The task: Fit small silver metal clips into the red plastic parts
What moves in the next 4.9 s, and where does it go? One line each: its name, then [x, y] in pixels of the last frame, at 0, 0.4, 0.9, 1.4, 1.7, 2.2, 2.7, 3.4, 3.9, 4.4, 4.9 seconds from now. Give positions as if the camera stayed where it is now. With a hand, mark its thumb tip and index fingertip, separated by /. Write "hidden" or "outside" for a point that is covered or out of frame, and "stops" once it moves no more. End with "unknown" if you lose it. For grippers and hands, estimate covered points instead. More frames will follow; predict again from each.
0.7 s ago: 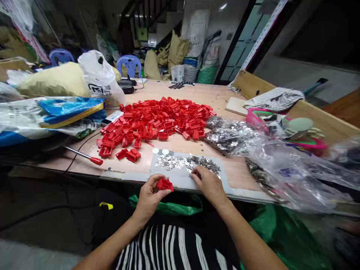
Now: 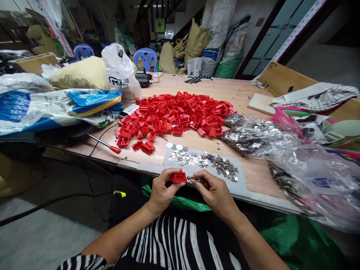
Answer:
red plastic housing: [178, 178] [180, 181] [181, 181] [186, 193] [178, 179] [177, 177] [179, 183] [170, 173] [170, 173] [172, 175] [173, 175]
left hand: [184, 183]/[180, 171] [185, 185]/[183, 173] [186, 187]/[183, 173] [187, 192]/[193, 185] [185, 184]/[179, 174] [182, 183]/[178, 172] [184, 189]/[178, 177] [175, 176]/[169, 169] [176, 177]/[169, 169] stops
right hand: [193, 180]/[193, 182] [190, 181]/[188, 184] [192, 178]/[191, 178] [187, 185]/[193, 184] [191, 173]/[192, 174] [186, 174]/[186, 177] [187, 181]/[185, 180] [186, 161]/[187, 162] [190, 159]/[190, 162] [190, 163]/[191, 164] [196, 163]/[194, 162]

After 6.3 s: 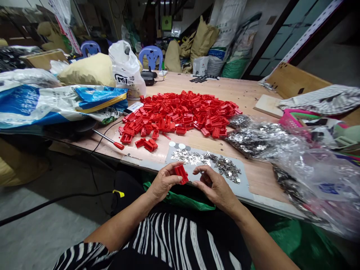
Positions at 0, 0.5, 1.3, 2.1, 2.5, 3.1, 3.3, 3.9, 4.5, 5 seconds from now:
red plastic housing: [181, 174] [183, 176] [178, 172] [174, 169] [181, 176] [181, 188] [180, 189] hidden hidden hidden
small yellow-handled screwdriver: [196, 183] [194, 175] [186, 178] [192, 175] hidden hidden hidden hidden hidden [212, 176]
small silver metal clip: [188, 173] [189, 174] [180, 171] hidden hidden hidden hidden hidden hidden hidden
left hand: [183, 177]/[183, 163] [188, 184]/[186, 169] [180, 177]/[185, 166] [181, 173]/[178, 164] [178, 171]/[178, 173] [181, 183]/[178, 185] [178, 188]/[175, 188] [170, 169]/[169, 168] [151, 151]/[149, 143] [161, 157]/[152, 144]
right hand: [194, 180]/[194, 173] [189, 179]/[191, 176] [189, 178]/[185, 177] [193, 176]/[187, 171] [187, 181]/[181, 173] [199, 174]/[194, 173] [212, 169]/[209, 164] [210, 166]/[207, 163] [208, 168]/[208, 171] [209, 178]/[208, 178]

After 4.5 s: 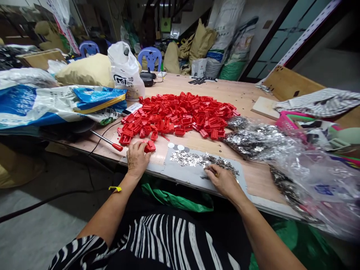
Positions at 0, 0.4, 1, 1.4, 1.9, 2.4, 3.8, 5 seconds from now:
red plastic housing: [147, 148] [151, 152] [176, 174] [179, 175] [185, 181] [186, 184] [188, 188] [187, 184]
small yellow-handled screwdriver: hidden [210, 177] [213, 179] [210, 175] [200, 174] [197, 180] [197, 185] [201, 180]
small silver metal clip: hidden [203, 179] [205, 179] [202, 176] [191, 175] [190, 181] hidden hidden
left hand: [150, 152]/[148, 144] [160, 158]/[151, 146] [181, 180]/[177, 164] [185, 185]/[179, 165] [189, 192]/[185, 169] [190, 192]/[188, 173] [189, 193]/[186, 173] [183, 182]/[186, 175]
right hand: [207, 169]/[206, 172] [208, 179]/[206, 179] [212, 180]/[209, 176] [206, 175]/[204, 175] [194, 173]/[192, 174] [194, 180]/[192, 182] [194, 184]/[191, 187] [193, 181]/[193, 183]

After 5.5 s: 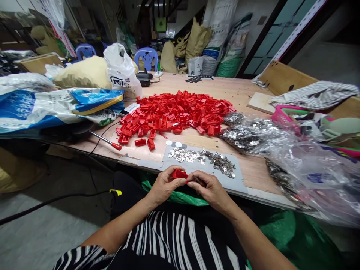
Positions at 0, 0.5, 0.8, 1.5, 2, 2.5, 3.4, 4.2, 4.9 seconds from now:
red plastic housing: [179, 175] [183, 187] [183, 187] [182, 182] [181, 180] [181, 182] [182, 183] [184, 186] [175, 174]
left hand: [185, 180]/[185, 171] [186, 176]/[188, 178] [187, 177]/[187, 179] [187, 178]/[187, 176] [187, 187]/[185, 173] [185, 186]/[186, 174] [186, 186]/[186, 176] [188, 194]/[184, 181] [181, 179]/[177, 168]
right hand: [189, 181]/[189, 183] [192, 179]/[192, 178] [191, 179]/[192, 181] [193, 179]/[193, 180] [191, 183]/[191, 187] [191, 182]/[188, 185] [186, 181]/[192, 181] [192, 186]/[190, 184] [194, 160]/[193, 161]

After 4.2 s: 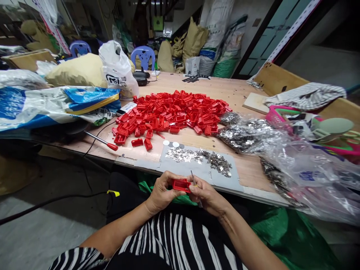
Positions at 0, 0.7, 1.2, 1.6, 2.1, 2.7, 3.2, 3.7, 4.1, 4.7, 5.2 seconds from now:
red plastic housing: [182, 186] [173, 174] [174, 174] [172, 174] [176, 173] [179, 176] [179, 175] [176, 171] stops
small yellow-handled screwdriver: [193, 179] hidden hidden hidden [191, 166] [193, 172] [195, 171] [189, 173] [186, 175] [184, 175] [180, 174]
small silver metal clip: hidden hidden hidden [189, 160] [184, 169] [183, 172] [181, 170] [179, 169] stops
left hand: [186, 194]/[182, 181] [178, 179]/[175, 168] [180, 178]/[175, 169] [179, 178]/[175, 169] [181, 178]/[177, 169] [181, 179]/[183, 170] [184, 181]/[182, 170] [181, 176]/[182, 165] [178, 175]/[182, 163] [178, 175]/[182, 165] [177, 174]/[182, 166]
right hand: [190, 186]/[187, 183] [191, 160]/[190, 161] [195, 160]/[193, 161] [191, 160]/[190, 161] [182, 167]/[184, 170] [184, 172]/[185, 171] [186, 172]/[188, 172] [189, 175]/[184, 170] [186, 176]/[182, 175] stops

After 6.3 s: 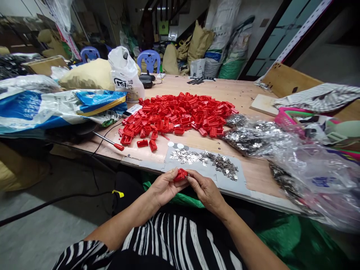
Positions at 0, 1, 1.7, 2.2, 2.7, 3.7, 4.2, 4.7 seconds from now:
red plastic housing: [181, 175] [178, 189] [183, 190] hidden hidden hidden hidden hidden
red plastic housing: [153, 146] [153, 146] [153, 146] [153, 146] [153, 145] [173, 168] [181, 176] [183, 180]
small yellow-handled screwdriver: hidden hidden hidden hidden hidden [217, 162] [198, 170] [195, 174]
small silver metal clip: hidden hidden hidden hidden [205, 164] [210, 161] [190, 170] [188, 173]
left hand: [179, 168]/[181, 171] [177, 189]/[175, 187] [178, 193]/[184, 188] [176, 190]/[179, 186] [155, 151]/[153, 142] [172, 162]/[175, 160] [179, 168]/[183, 170] [181, 171]/[185, 173]
right hand: [189, 177]/[181, 172] [207, 162]/[208, 162] [208, 165]/[208, 165] [211, 166]/[208, 163] [207, 166]/[206, 165] [212, 163]/[211, 162] [194, 170]/[192, 170] [193, 174]/[191, 174]

